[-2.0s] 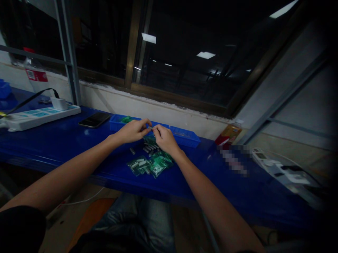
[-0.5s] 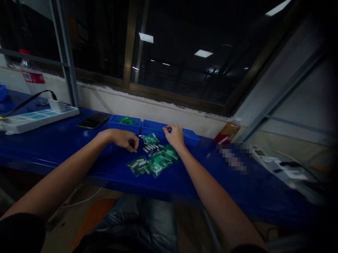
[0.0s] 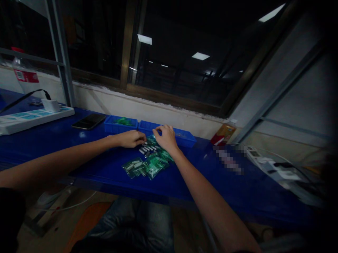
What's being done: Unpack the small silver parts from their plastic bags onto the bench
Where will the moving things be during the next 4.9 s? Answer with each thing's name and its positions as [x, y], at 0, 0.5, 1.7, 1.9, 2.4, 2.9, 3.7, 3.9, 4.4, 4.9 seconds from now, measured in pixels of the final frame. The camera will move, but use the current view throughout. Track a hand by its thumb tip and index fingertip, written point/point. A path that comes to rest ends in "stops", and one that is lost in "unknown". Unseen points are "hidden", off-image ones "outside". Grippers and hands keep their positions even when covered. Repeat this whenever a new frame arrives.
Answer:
small silver cylindrical part: [139, 142] [146, 135] [144, 130] [144, 129] [146, 130] [145, 130] [145, 128] hidden hidden hidden
left hand: [144, 142]/[145, 143] [144, 133]/[145, 129] [143, 132]/[146, 129] [143, 130]/[145, 129] [144, 132]/[145, 128] [143, 129]/[144, 130] [144, 130]/[142, 135] [148, 141]/[151, 136] [146, 145]/[143, 141] [147, 140]/[144, 139]
right hand: [154, 129]/[155, 131] [146, 138]/[145, 134] [147, 131]/[146, 133] [146, 133]/[145, 131] [148, 130]/[147, 133] [147, 132]/[146, 129] [150, 128]/[149, 130] [161, 127]/[161, 127] [158, 128]/[159, 130] [150, 134]/[148, 126]

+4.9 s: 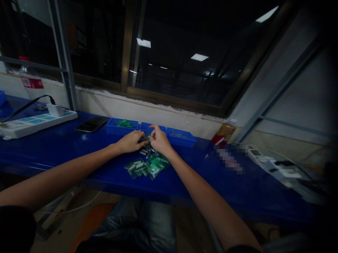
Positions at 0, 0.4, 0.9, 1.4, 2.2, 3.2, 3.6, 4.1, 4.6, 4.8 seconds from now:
green plastic parts bag: [147, 139] [143, 135] [149, 131] [142, 130] [146, 130] [144, 131] [143, 125] [147, 125] [119, 115] [123, 123]
left hand: [148, 141]/[145, 141] [143, 125]/[144, 134] [144, 135]/[148, 132] [142, 126]/[142, 131] [144, 126]/[143, 135] [142, 123]/[140, 134] [143, 127]/[144, 127] [145, 133]/[146, 127] [118, 116]/[118, 113] [122, 121]/[120, 122]
right hand: [151, 136]/[149, 128] [147, 134]/[142, 134] [149, 128]/[146, 134] [147, 134]/[143, 127] [149, 130]/[147, 131] [150, 133]/[148, 132] [153, 132]/[148, 129] [149, 128]/[146, 131] [152, 132]/[151, 131] [157, 138]/[155, 136]

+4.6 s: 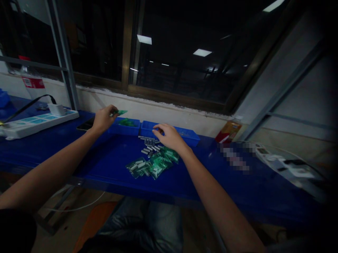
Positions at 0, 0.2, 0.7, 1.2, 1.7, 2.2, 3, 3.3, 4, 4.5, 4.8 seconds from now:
green plastic parts bag: [119, 113] [124, 122] [122, 122] [119, 123] stops
green plastic parts bag: [169, 154] [169, 154] [171, 153] [157, 137] [149, 137] [147, 133] [148, 135] [149, 135] [147, 136] stops
left hand: [119, 114]/[119, 111] [123, 120]/[121, 121] [139, 123]/[138, 119] [146, 133]/[146, 132] [145, 130]/[147, 128] [144, 125]/[145, 126] [146, 127]/[149, 129] [146, 129]/[150, 129] [147, 128]/[147, 131] [146, 129]/[146, 132] [147, 130]/[145, 133]
right hand: [154, 131]/[152, 129] [159, 137]/[157, 135] [169, 149]/[162, 145] [164, 130]/[160, 130] [155, 130]/[152, 128] [154, 130]/[151, 129] [153, 130]/[151, 131] [153, 130]/[151, 131] [151, 130]/[149, 132] stops

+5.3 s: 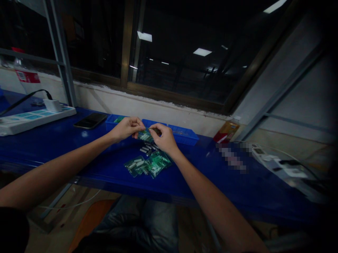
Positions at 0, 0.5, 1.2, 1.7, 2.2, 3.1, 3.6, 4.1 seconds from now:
green plastic parts bag: [145, 135] [144, 137] [147, 135] [147, 135] [147, 134] [149, 128] [152, 129] [150, 136]
left hand: [146, 128]/[143, 128] [147, 130]/[140, 131] [146, 127]/[145, 127] [146, 128]/[144, 128] [145, 128]/[145, 126] [145, 126]/[147, 122] [145, 133]/[144, 135] [139, 135]/[140, 135]
right hand: [150, 130]/[148, 131] [149, 131]/[147, 132] [151, 129]/[149, 130] [150, 129]/[149, 130] [152, 128]/[150, 130] [148, 129]/[148, 125] [148, 133]/[152, 126] [150, 138]/[147, 137]

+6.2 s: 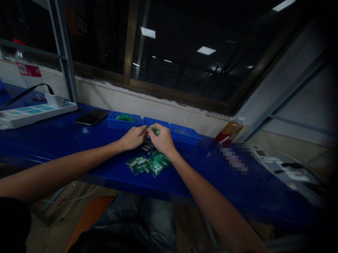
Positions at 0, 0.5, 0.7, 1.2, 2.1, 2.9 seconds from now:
green plastic parts bag: [154, 131] [151, 130] [151, 130] [146, 134] [146, 123] [154, 123]
left hand: [148, 130]/[147, 136] [143, 120]/[145, 125] [145, 121]/[145, 129] [146, 119]/[143, 130] [144, 122]/[143, 123] [145, 124]/[146, 126]
right hand: [149, 129]/[147, 131] [143, 129]/[141, 126] [144, 129]/[143, 127] [144, 134]/[139, 133] [146, 127]/[147, 130] [155, 125]/[152, 128]

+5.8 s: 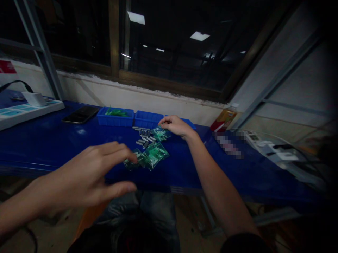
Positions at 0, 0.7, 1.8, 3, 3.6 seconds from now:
green plastic parts bag: [159, 134] [143, 125] [145, 122] [148, 124] [141, 114]
left hand: [128, 195]/[131, 175] [143, 118]/[143, 122] [141, 123]/[139, 122] [146, 132]/[149, 132] [140, 118]/[139, 119]
right hand: [161, 127]/[158, 127] [145, 129]/[142, 125] [148, 124]/[149, 126] [149, 119]/[147, 124] [148, 119]/[147, 121]

